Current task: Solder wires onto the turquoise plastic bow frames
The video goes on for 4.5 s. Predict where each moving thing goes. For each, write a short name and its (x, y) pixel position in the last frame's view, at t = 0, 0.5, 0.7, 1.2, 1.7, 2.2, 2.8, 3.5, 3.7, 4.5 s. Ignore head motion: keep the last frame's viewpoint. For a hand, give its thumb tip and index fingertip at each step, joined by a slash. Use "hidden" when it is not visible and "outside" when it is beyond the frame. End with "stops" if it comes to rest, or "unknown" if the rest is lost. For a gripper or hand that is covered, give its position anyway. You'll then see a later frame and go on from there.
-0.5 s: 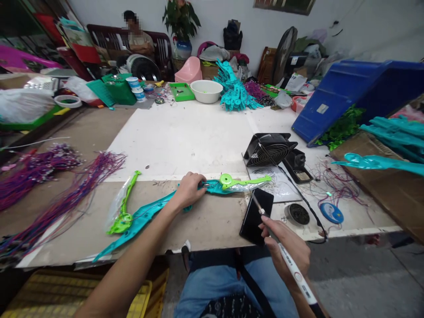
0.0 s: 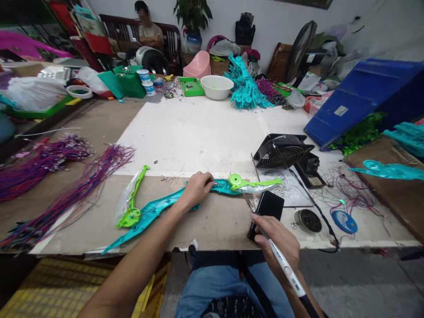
white soldering iron: (277, 254) (273, 242) (265, 222) (243, 192) (243, 192) (242, 198) (223, 213) (223, 207) (224, 201) (248, 188)
left hand: (213, 182)/(213, 183) (190, 176)/(194, 174) (192, 177)/(193, 180) (199, 179)/(199, 178) (194, 206)/(199, 204) (166, 213)/(170, 210) (180, 213)/(184, 210) (203, 199)/(208, 189) (200, 190)/(204, 189) (191, 178)/(192, 179)
right hand: (257, 238)/(253, 216) (255, 226)/(252, 210) (247, 208)/(244, 203) (233, 193)/(233, 181) (232, 192)/(232, 179) (233, 194)/(229, 185) (215, 206)/(210, 200) (210, 197)/(213, 190) (212, 190)/(216, 185) (237, 187)/(239, 178)

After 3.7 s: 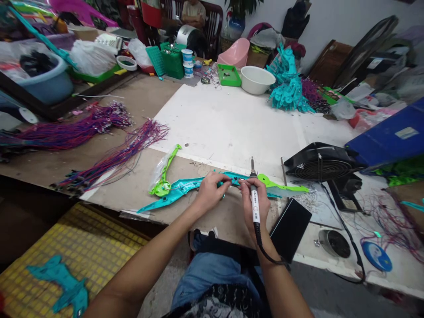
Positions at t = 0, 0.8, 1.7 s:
white soldering iron: (254, 199) (277, 192) (274, 188)
left hand: (228, 182)/(231, 181) (224, 168)/(223, 169) (176, 200)/(169, 176)
right hand: (244, 185)/(247, 181) (265, 188)/(268, 180) (269, 192)/(266, 181)

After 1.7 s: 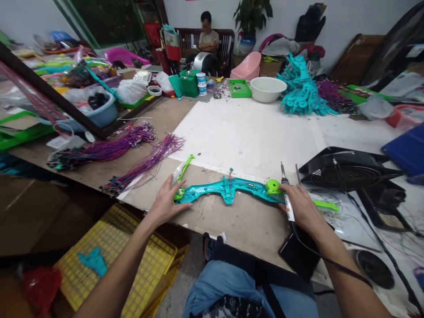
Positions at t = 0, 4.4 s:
white soldering iron: (287, 196) outside
turquoise bow frame with green limbs: (228, 187) outside
left hand: (189, 204)/(184, 182) outside
right hand: (282, 200)/(278, 189) outside

